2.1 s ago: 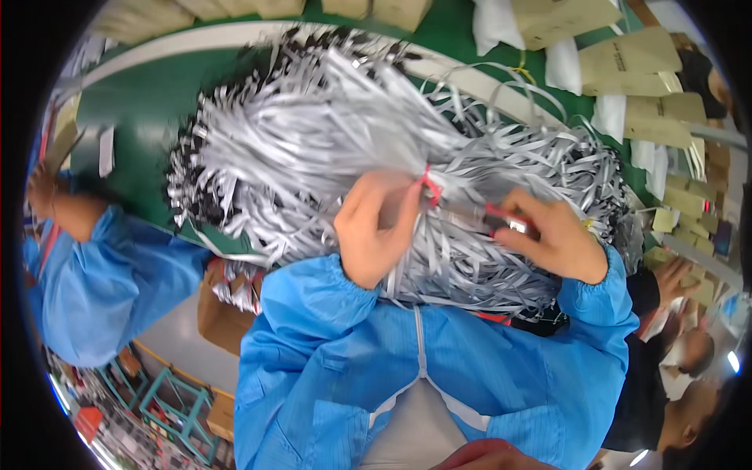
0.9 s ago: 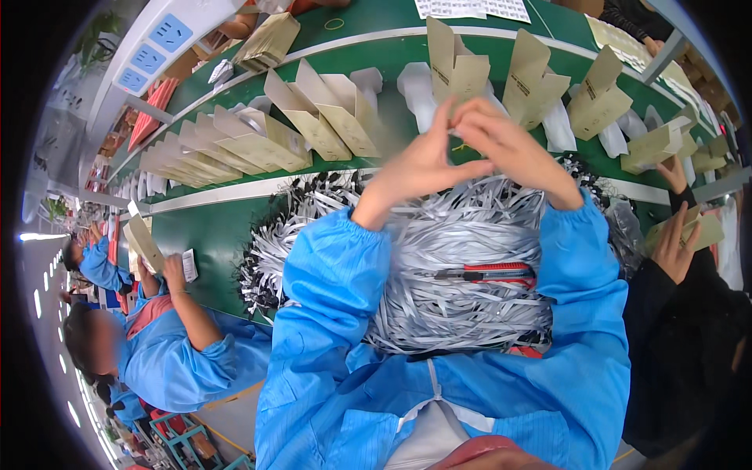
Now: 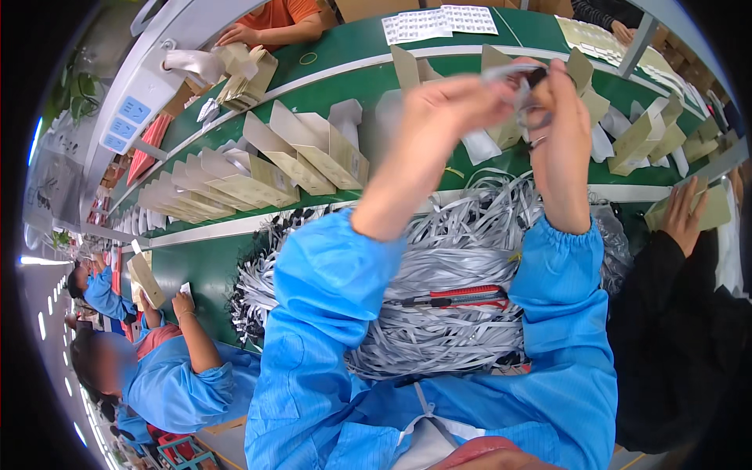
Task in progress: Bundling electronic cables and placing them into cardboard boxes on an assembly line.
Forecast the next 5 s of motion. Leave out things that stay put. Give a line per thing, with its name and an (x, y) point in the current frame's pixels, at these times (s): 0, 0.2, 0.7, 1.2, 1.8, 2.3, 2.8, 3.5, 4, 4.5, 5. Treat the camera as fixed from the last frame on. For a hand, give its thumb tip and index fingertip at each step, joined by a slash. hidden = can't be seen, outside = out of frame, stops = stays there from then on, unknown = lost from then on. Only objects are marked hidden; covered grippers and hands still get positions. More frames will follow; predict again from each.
beige cardboard box: (421, 80) (421, 80) (466, 128) (480, 116) (486, 114) (498, 111) (502, 97) (502, 97) (473, 76) (510, 107) (542, 115)
beige cardboard box: (503, 100) (503, 100) (503, 100) (530, 118) (549, 113) (557, 118) (570, 113) (598, 104) (585, 117) (596, 141) (596, 141)
silver lanyard: (523, 88) (569, 107) (568, 143) (571, 105) hidden hidden hidden (605, 112) hidden hidden hidden
left hand: (499, 92)/(514, 96) (518, 137)/(502, 107) (466, 142)/(449, 97) (492, 139)/(461, 86) (500, 134)/(467, 85) (507, 135)/(475, 86) (552, 161)/(531, 96) (603, 145)/(572, 78) (524, 103)/(482, 71) (516, 144)/(505, 104) (513, 201)/(522, 199)
right hand: (548, 60)/(521, 85) (579, 71)/(566, 95) (556, 149)/(557, 138) (549, 96)/(565, 113) (582, 56)/(573, 64) (585, 50)/(579, 60) (598, 57)/(587, 76) (612, 84)/(591, 82) (608, 94)/(621, 79) (500, 122)/(518, 131) (538, 146)/(548, 132)

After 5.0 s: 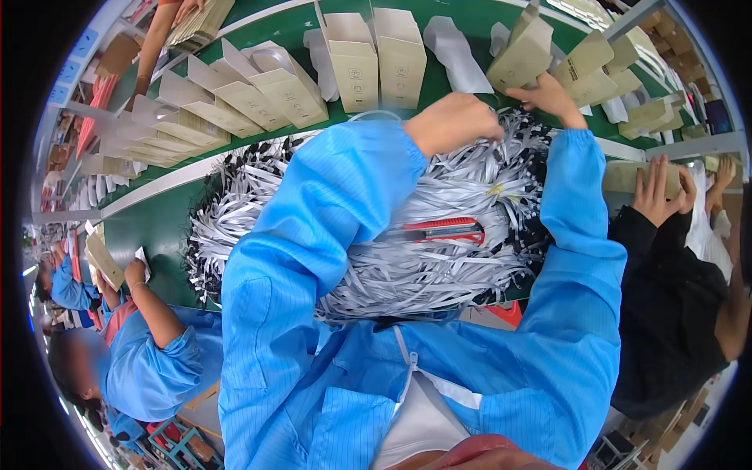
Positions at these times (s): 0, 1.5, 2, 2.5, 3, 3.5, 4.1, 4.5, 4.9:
red utility knife: (444, 230) (444, 230) (444, 230) (444, 230) (444, 230) (444, 230) (428, 234) (384, 210) (384, 218)
red ribbon tie: hidden hidden hidden hidden hidden hidden (318, 236) (328, 225) (336, 230)
beige cardboard box: (521, 56) (478, 95) (478, 95) (555, 49) (587, 59) (562, 63) hidden hidden hidden
bundle of silver lanyards: (241, 200) (241, 200) (241, 200) (241, 200) (241, 200) (241, 200) (303, 232) (290, 228) (298, 226)
silver lanyard: hidden (529, 77) (554, 35) (581, 58) (627, 35) hidden hidden hidden hidden
left hand: (486, 134)/(495, 133) (536, 14)/(551, 20) (527, 134)/(506, 112) (560, 101)/(518, 35) (565, 84)/(550, 46) (556, 114)/(541, 72) (302, 247)/(292, 237) (337, 231)/(325, 229) (335, 235)/(333, 235)
right hand: (512, 86)/(523, 75) (502, 99)/(480, 97) (527, 28)/(548, 16) (569, 43)/(572, 60) (661, 30)/(640, 27) (625, 46)/(625, 51) (421, 246)/(415, 220) (368, 230)/(387, 218) (363, 233)/(386, 221)

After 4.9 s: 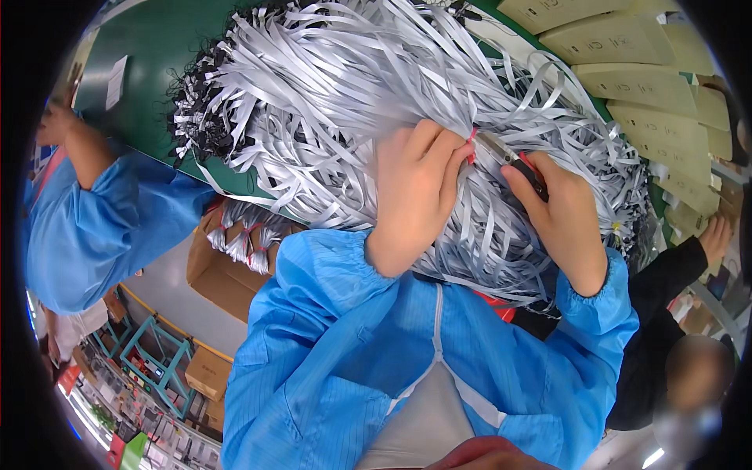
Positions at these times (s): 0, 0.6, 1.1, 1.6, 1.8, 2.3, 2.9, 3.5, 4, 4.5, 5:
red utility knife: (517, 167) (536, 199) (535, 191) (543, 185) (555, 183) (587, 169) (634, 201) (577, 283) (606, 228) (621, 247) (594, 229)
red ribbon tie: (471, 146) (476, 153) (483, 154) (489, 154) (484, 153) (367, 66) hidden hidden hidden hidden hidden
bundle of silver lanyards: (388, 100) (396, 98) (397, 86) (397, 81) (352, 47) stops
yellow-banded bunch of silver lanyards: (615, 227) hidden hidden hidden hidden hidden hidden (615, 218) (613, 214) (610, 214) (605, 215)
left hand: (463, 150)/(462, 149) (464, 158)/(469, 157) (474, 155)/(479, 154) (478, 154)/(483, 151) (465, 145)/(467, 141) (314, 110)/(311, 96) (453, 10)/outside (603, 222)/(608, 206) (589, 217)/(610, 198) (589, 213)/(611, 198) (589, 204)/(592, 201)
right hand: (507, 174)/(530, 176) (504, 149)/(523, 194) (506, 140)/(531, 193) (516, 140)/(538, 191) (548, 133)/(558, 190) (600, 127)/(574, 176) (661, 179)/(627, 160) (616, 260)/(599, 263) (609, 220)/(614, 225) (622, 227)/(629, 235) (590, 220)/(599, 236)

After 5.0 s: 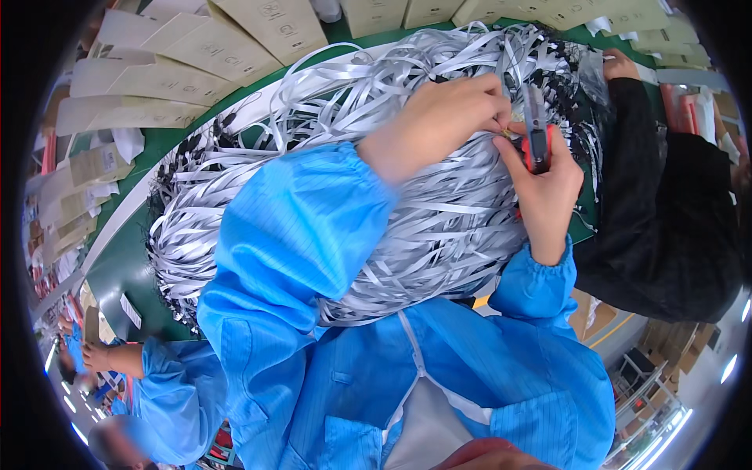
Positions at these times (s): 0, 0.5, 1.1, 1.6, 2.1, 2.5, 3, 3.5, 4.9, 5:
red utility knife: (537, 135) (546, 137) (560, 143) (563, 174) (491, 217) (495, 204) (591, 268) (570, 220) hidden hidden
yellow-banded bunch of silver lanyards: (505, 129) (508, 121) (513, 128) (519, 124) (514, 124) (520, 137) (503, 99) hidden hidden hidden
left hand: (494, 125)/(496, 118) (502, 117)/(501, 108) (505, 121)/(502, 116) (506, 110)/(503, 104) (503, 104)/(504, 99) (509, 124)/(504, 118) (493, 100)/(491, 97) (290, 189)/(289, 177) (345, 267)/(375, 251) (351, 278)/(376, 262)
right hand: (504, 143)/(532, 149) (510, 131)/(533, 135) (517, 137)/(540, 145) (564, 139)/(559, 144) (518, 157)/(486, 177) (534, 156)/(495, 164) (642, 252)/(593, 259) (624, 196)/(585, 187) outside (260, 34)/(295, 5)

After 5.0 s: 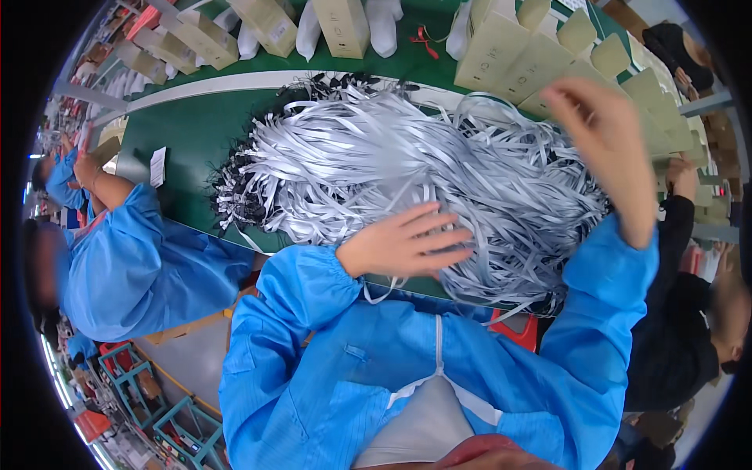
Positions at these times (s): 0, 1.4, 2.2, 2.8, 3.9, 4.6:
beige cardboard box: (341, 26) (341, 26) (341, 26) (341, 26) (341, 26) (476, 44)
silver lanyard: hidden (546, 111) (539, 59) (618, 5) (565, 62) (609, 36)
left hand: (427, 259)/(465, 251) (527, 137)/(528, 86) (493, 4)/outside outside (534, 68)/(514, 56) (470, 49)/outside
right hand: (573, 90)/(570, 86) (548, 86)/(541, 84) (494, 71)/(464, 81) (708, 89)/(672, 43) (577, 2)/(563, 4) (635, 10)/(608, 40)

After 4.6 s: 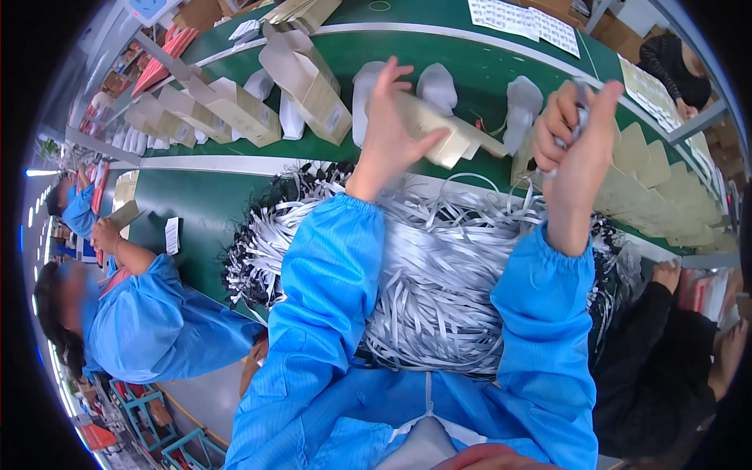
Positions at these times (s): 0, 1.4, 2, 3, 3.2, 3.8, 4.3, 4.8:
beige cardboard box: (447, 132) (464, 133) (455, 120) (469, 111) stops
silver lanyard: hidden hidden hidden (409, 108) (513, 116) (535, 154) (497, 138) (465, 12)
left hand: (444, 134)/(398, 64) (472, 154)/(445, 106) (441, 199)/(427, 192) (225, 107)/(228, 103) (415, 158)/(415, 152) (521, 175)/(516, 179) (473, 115)/(471, 124) (462, 181)/(438, 136)
right hand: (609, 72)/(576, 121) (441, 131)/(451, 84) (469, 107)/(465, 89) (567, 92)/(516, 105) (618, 94)/(566, 63) (581, 88)/(544, 81) (537, 84)/(518, 116) outside

